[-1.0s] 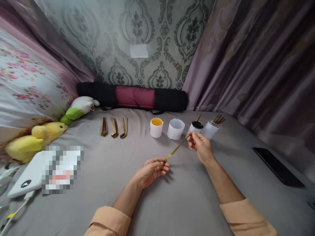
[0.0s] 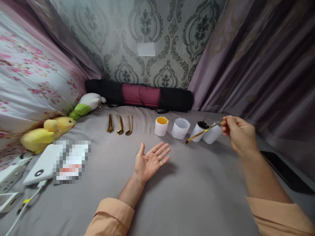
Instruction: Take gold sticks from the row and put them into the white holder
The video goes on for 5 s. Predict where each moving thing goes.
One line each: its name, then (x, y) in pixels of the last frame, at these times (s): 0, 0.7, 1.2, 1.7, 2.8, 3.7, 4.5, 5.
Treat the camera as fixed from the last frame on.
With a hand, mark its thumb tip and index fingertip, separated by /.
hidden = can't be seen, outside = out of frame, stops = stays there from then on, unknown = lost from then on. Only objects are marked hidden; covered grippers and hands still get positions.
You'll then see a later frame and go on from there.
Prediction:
gold stick: (204, 131) (224, 116) (224, 114) (211, 121) (206, 125) (206, 123) stops
left hand: (146, 143)/(164, 143) (140, 142)/(159, 138) (139, 142)/(155, 137) (131, 141)/(144, 133) (135, 141)/(144, 138) stops
right hand: (228, 117)/(223, 119) (256, 102)/(247, 102) (249, 100)/(242, 102) (228, 108)/(223, 109) (217, 114)/(213, 115) (212, 115)/(208, 117) stops

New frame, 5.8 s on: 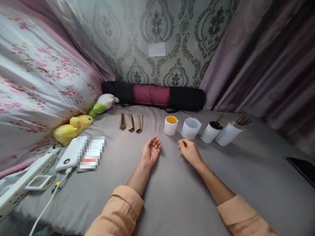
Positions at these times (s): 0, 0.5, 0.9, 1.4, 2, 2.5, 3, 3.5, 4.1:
left hand: (153, 139)/(156, 138) (158, 138)/(160, 138) (151, 132)/(151, 133) (143, 129)/(143, 129) (141, 127)/(140, 127) stops

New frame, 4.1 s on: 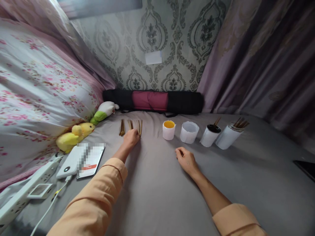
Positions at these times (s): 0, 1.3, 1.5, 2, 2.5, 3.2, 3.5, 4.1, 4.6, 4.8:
gold stick: hidden hidden hidden (140, 128) (140, 128) (142, 128) (144, 129) (151, 134) (157, 138) (158, 137)

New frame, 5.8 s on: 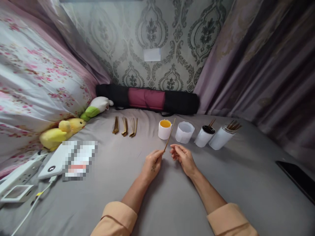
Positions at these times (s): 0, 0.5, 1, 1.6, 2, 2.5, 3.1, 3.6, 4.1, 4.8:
gold stick: (169, 136) (172, 141) (173, 143) (175, 145) (176, 146) (177, 145) (177, 146) (178, 146) (179, 146) (180, 148)
left hand: (162, 156)/(167, 152) (164, 159)/(170, 153) (164, 159)/(169, 154) (165, 158)/(170, 156) (166, 160)/(169, 155) (168, 156)/(170, 156) (168, 158)/(170, 156) (169, 163)/(171, 157) (170, 164)/(173, 159) (171, 166)/(173, 162)
right hand: (177, 147)/(172, 147) (178, 147)/(172, 146) (177, 146)/(172, 146) (176, 147)/(173, 147) (176, 147)/(173, 147) (177, 146)/(173, 147) (177, 147)/(174, 147) (178, 147)/(174, 147) (179, 147)/(175, 148) (187, 140)/(182, 141)

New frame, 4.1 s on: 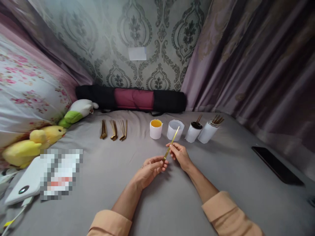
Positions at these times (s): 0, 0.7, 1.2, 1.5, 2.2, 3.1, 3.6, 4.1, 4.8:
gold stick: (171, 144) (172, 146) (172, 147) (173, 146) (176, 145) (218, 114) (212, 115) (204, 117) (199, 120)
right hand: (171, 145)/(167, 147) (178, 138)/(173, 139) (183, 129)/(179, 131) (185, 127)/(181, 129) (189, 127)/(187, 130) (240, 98)/(237, 101) (233, 98)/(229, 100) (215, 103)/(212, 106) (203, 111)/(200, 112)

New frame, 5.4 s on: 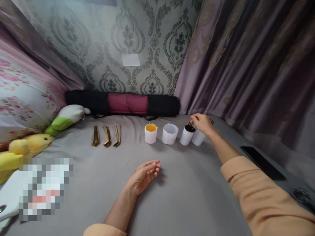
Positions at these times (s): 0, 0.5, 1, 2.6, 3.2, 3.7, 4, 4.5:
left hand: (156, 164)/(159, 161) (156, 164)/(159, 161) (156, 164)/(159, 161) (138, 150)/(137, 149) (118, 141)/(119, 141) stops
right hand: (192, 117)/(190, 120) (193, 116)/(190, 119) (195, 115)/(192, 117) (185, 170)/(187, 186) (164, 143)/(163, 150) (163, 146)/(162, 152) stops

